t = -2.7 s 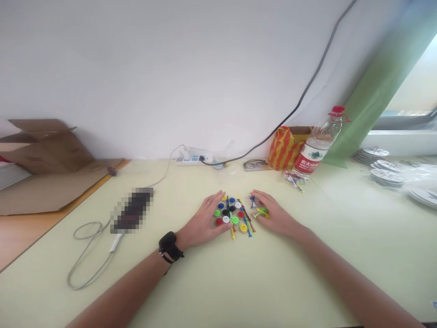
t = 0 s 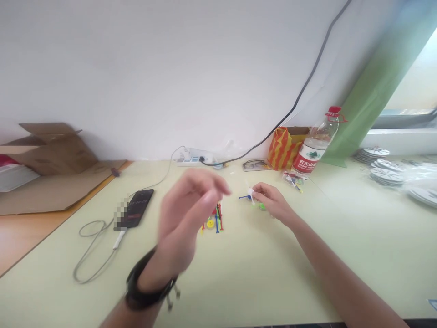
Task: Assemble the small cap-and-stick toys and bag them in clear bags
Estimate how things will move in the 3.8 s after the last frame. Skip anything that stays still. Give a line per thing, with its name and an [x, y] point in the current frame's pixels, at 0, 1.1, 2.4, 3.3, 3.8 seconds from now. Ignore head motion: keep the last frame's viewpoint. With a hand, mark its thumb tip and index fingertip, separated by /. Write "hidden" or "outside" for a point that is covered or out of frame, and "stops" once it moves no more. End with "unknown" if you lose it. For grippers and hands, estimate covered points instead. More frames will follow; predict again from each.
white stick: [252, 197] [235, 207] [244, 210] stops
blue stick: [244, 197] hidden [245, 195] [246, 202] [243, 206]
white cap: [251, 192] [234, 205] [230, 203] hidden hidden
blue cap: [249, 197] hidden hidden hidden [241, 206]
right hand: [252, 192]/[253, 196] [236, 204]/[236, 203] [252, 199]/[244, 195] [241, 194]/[237, 200] [241, 205]/[233, 201]

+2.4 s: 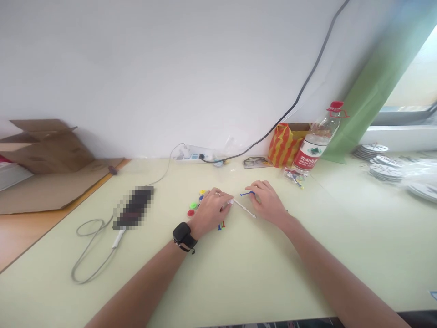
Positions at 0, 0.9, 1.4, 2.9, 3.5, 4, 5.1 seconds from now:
blue stick: [247, 193] [248, 200] stops
red stick: hidden [263, 190] [263, 190] [267, 183] [240, 198] [252, 202] [252, 202]
green stick: hidden hidden hidden [266, 201] [266, 201] [266, 201] [255, 188]
blue cap: hidden hidden [243, 204] [235, 197] stops
red cap: hidden hidden [265, 192] [271, 185] [239, 201] [232, 205] [231, 203]
green cap: [266, 202] [266, 202] [266, 202] [266, 202] [266, 202] [266, 202] [255, 187]
left hand: [232, 205]/[237, 202] [242, 204]/[243, 192] [242, 210]/[242, 208] [238, 215]/[242, 202] [238, 206]/[241, 205] [234, 208]/[238, 210] [239, 203]/[243, 188]
right hand: [253, 196]/[245, 193] [243, 191]/[239, 198] [242, 203]/[234, 199] [269, 186]/[266, 187] [240, 201]/[239, 202] [266, 193]/[265, 193] [257, 185]/[258, 187]

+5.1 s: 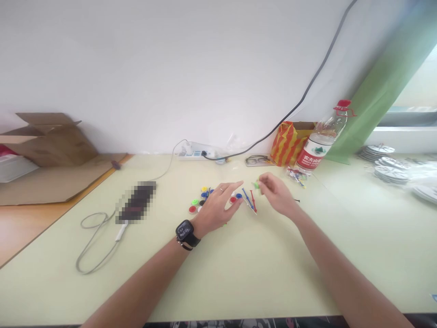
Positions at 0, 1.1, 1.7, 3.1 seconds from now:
green stick: [257, 186] [261, 199] stops
yellow stick: hidden [274, 200] [247, 198] hidden
black stick: [295, 200] [295, 200] [295, 200] [273, 190]
green cap: [257, 185] [242, 207] stops
left hand: [241, 201]/[245, 186] [240, 209]/[240, 211] [245, 211]/[249, 207] [237, 207]/[239, 205]
right hand: [259, 183]/[260, 185] [274, 197]/[279, 199] [251, 208]/[250, 204] [267, 186]/[269, 190]

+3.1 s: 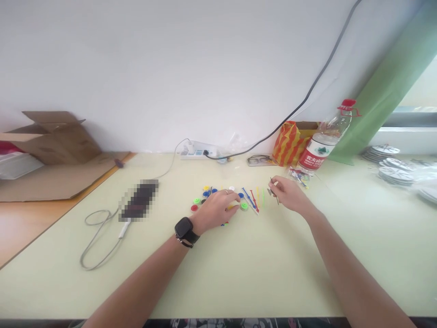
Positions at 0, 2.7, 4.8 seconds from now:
clear plastic bag: hidden [281, 192] [301, 156]
left hand: [238, 206]/[241, 204] [257, 201]/[253, 199] [254, 193]/[256, 186]
right hand: [268, 186]/[271, 190] [281, 189]/[288, 185] [305, 153]/[305, 148]

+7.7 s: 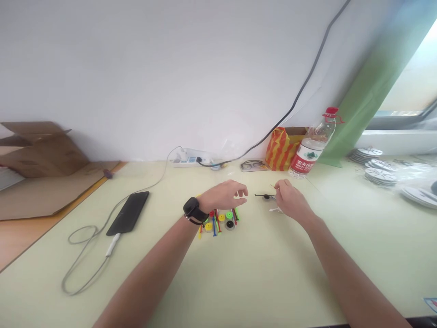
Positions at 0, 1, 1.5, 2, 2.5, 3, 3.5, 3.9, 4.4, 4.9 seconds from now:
red stick: hidden [246, 201] [250, 202] [255, 203] stops
black stick: [266, 196] hidden hidden [262, 194] [255, 188] [258, 190] [254, 199] [258, 203] stops
white stick: [275, 210] [275, 210] [275, 210] [275, 210] [275, 210] [275, 210] [275, 210] [275, 210] [274, 196] [262, 195]
red cap: hidden [249, 195] hidden hidden hidden hidden hidden hidden [240, 202] [240, 202]
black cap: [266, 196] hidden hidden [269, 195] [262, 198] [254, 201] [245, 205] [245, 201] stops
white cap: [274, 206] [274, 206] [274, 206] [274, 206] [274, 206] [274, 206] [274, 206] [274, 206] [268, 201] [261, 196]
left hand: [248, 201]/[247, 199] [254, 202]/[251, 199] [249, 212]/[247, 211] [245, 204]/[248, 199] [255, 195]/[262, 191] [255, 205]/[254, 204] [247, 210]/[250, 211] [246, 205]/[249, 205] [240, 210]/[243, 202] [245, 204]/[246, 201]
right hand: [278, 190]/[276, 192] [250, 201]/[250, 196] [257, 206]/[253, 205] [268, 195]/[265, 198] [255, 193]/[255, 194] [260, 196]/[254, 195] [263, 207]/[260, 208] [275, 201]/[277, 202] [274, 198]/[276, 198] [262, 199]/[263, 198]

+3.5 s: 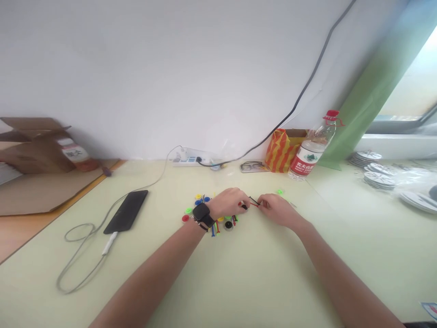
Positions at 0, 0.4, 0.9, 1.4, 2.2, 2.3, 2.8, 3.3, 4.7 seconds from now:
white stick: [275, 211] [275, 211] [273, 197] [261, 196] [257, 193] [260, 193] [260, 202] stops
white cap: hidden [280, 210] [272, 205] [261, 198] [260, 219] [260, 219] [271, 227] [245, 211] hidden
left hand: [246, 211]/[249, 212] [245, 206]/[249, 206] [239, 211]/[243, 203] [244, 205]/[245, 201] [253, 204]/[254, 207] [253, 207]/[253, 210] [270, 231]/[270, 232] [241, 215]/[247, 214] [258, 215]/[256, 214]
right hand: [262, 208]/[259, 209] [274, 203]/[276, 203] [273, 199]/[275, 199] [262, 201]/[262, 200] [255, 196]/[252, 200] [256, 195]/[253, 194] [270, 197]/[267, 195] [279, 204]/[280, 202] [265, 194]/[262, 190]

